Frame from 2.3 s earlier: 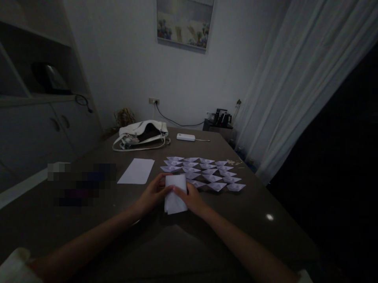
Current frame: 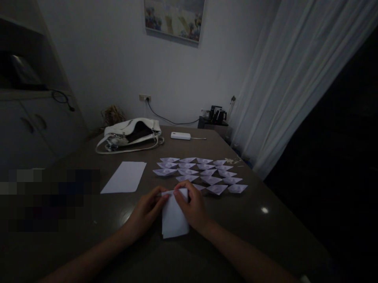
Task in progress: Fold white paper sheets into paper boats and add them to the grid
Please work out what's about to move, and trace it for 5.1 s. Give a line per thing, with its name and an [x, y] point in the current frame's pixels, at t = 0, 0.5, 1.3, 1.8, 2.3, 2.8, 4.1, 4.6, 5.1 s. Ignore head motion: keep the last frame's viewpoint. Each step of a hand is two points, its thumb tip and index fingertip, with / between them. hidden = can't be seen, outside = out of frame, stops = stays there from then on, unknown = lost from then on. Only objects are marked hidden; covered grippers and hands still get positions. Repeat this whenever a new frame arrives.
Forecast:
folded white paper: [175, 213] [175, 213] [171, 213] [168, 213] [165, 210] [166, 209] [166, 207] [165, 205] [165, 201]
left hand: [170, 196]/[169, 197] [171, 195]/[166, 199] [166, 192]/[162, 197] [166, 192]/[161, 197] [165, 190]/[159, 196] [164, 189]/[159, 195] [164, 187]/[158, 193] [163, 186]/[157, 191] [163, 187]/[157, 190]
right hand: [175, 192]/[175, 191] [176, 191]/[175, 191] [180, 184]/[184, 196] [179, 184]/[184, 197] [176, 188]/[183, 203] [175, 190]/[183, 205] [174, 192]/[184, 207] [172, 196]/[183, 209] [172, 199]/[183, 210]

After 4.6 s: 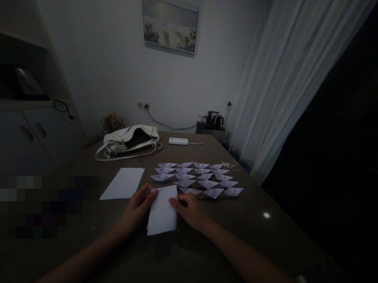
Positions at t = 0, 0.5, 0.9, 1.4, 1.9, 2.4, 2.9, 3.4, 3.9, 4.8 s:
folded white paper: [163, 209] [163, 206] [162, 207] [161, 200] [163, 199] [165, 216] [167, 225] [166, 219] [168, 227] [164, 220]
left hand: [161, 191]/[155, 196] [160, 191]/[155, 195] [158, 194]/[155, 196] [154, 188]/[154, 188] [155, 187]/[155, 186] [164, 206]/[164, 199] [171, 214]/[170, 214] [167, 209]/[164, 210] [173, 216]/[169, 216] [166, 208]/[163, 209]
right hand: [169, 200]/[180, 213] [169, 203]/[180, 214] [167, 209]/[178, 219] [167, 210]/[176, 219] [167, 212]/[175, 218] [175, 206]/[177, 211] [172, 213]/[174, 214] [177, 204]/[178, 207] [174, 211]/[174, 213] [182, 198]/[181, 201]

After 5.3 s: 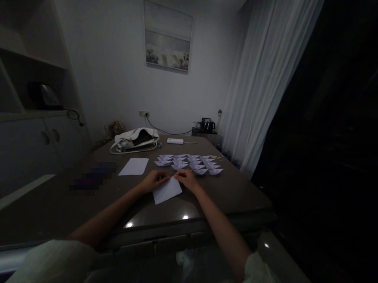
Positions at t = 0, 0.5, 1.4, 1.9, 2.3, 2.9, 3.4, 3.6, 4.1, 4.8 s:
folded white paper: [167, 189] [181, 172] [165, 185] [166, 185] [168, 188] [169, 188] [165, 185] stops
left hand: [171, 178]/[169, 181] [161, 169]/[158, 174] [167, 175]/[163, 178] [170, 176]/[169, 181] [173, 183]/[173, 186] [174, 184]/[171, 189] [171, 179]/[171, 183] stops
right hand: [175, 176]/[176, 178] [190, 165]/[189, 168] [174, 182]/[170, 178] [172, 180]/[176, 182] stops

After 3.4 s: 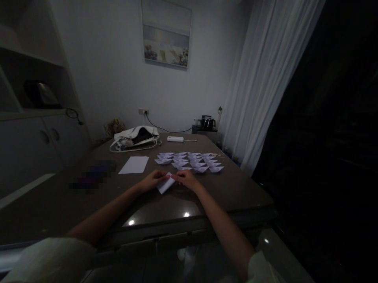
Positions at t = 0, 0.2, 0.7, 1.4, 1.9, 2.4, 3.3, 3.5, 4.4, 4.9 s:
folded white paper: [165, 183] [165, 182] [166, 183] [166, 181] [166, 181] [166, 182] [167, 183] [163, 177] [158, 182] [158, 182]
left hand: [171, 177]/[171, 181] [171, 176]/[172, 180] [172, 176]/[173, 179] [170, 176]/[171, 179] [170, 176]/[172, 177] [170, 177]/[172, 178] [170, 172]/[167, 181] [165, 167]/[163, 176] [162, 173]/[161, 179] [162, 173]/[161, 179]
right hand: [171, 176]/[176, 183] [171, 177]/[176, 179] [171, 177]/[176, 181] [170, 178]/[176, 181] [171, 176]/[174, 178] [172, 176]/[176, 180] [168, 174]/[174, 183] [164, 172]/[170, 180] [164, 179]/[166, 178] [159, 185]/[162, 184]

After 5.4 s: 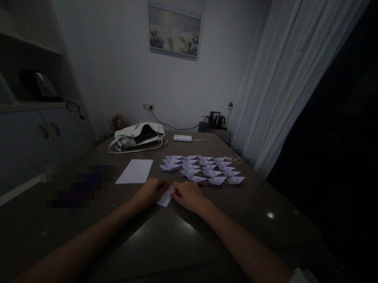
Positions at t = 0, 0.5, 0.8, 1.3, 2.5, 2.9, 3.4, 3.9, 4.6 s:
folded white paper: [165, 196] [166, 195] [166, 196] [165, 199] [165, 205] stops
left hand: [169, 185]/[169, 191] [169, 185]/[168, 192] [169, 185]/[168, 192] [170, 187]/[170, 193] [172, 193]/[175, 192] stops
right hand: [173, 194]/[175, 193] [166, 205]/[169, 203] [174, 191]/[176, 191] [170, 201]/[171, 200] [168, 219]/[169, 217] [181, 195]/[179, 195] [182, 195]/[180, 195] [180, 199]/[176, 199] [182, 197]/[180, 197]

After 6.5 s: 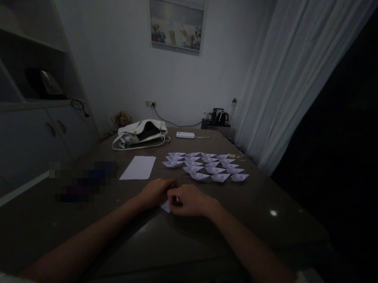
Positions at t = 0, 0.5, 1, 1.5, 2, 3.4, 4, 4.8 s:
folded white paper: [168, 203] [171, 201] [169, 189] [171, 192] [172, 189] [172, 189] [173, 190] [171, 197]
left hand: [173, 191]/[176, 191] [174, 185]/[176, 186] [178, 178]/[176, 172] [181, 184]/[179, 181] [181, 182]/[178, 178] [176, 180]/[176, 174] [176, 183]/[177, 177] [168, 191]/[168, 185]
right hand: [174, 207]/[173, 206] [168, 211]/[167, 209] [169, 188]/[173, 183] [176, 179]/[178, 177] [176, 177]/[178, 174] [181, 177]/[181, 173] [175, 181]/[178, 177] [174, 192]/[174, 189]

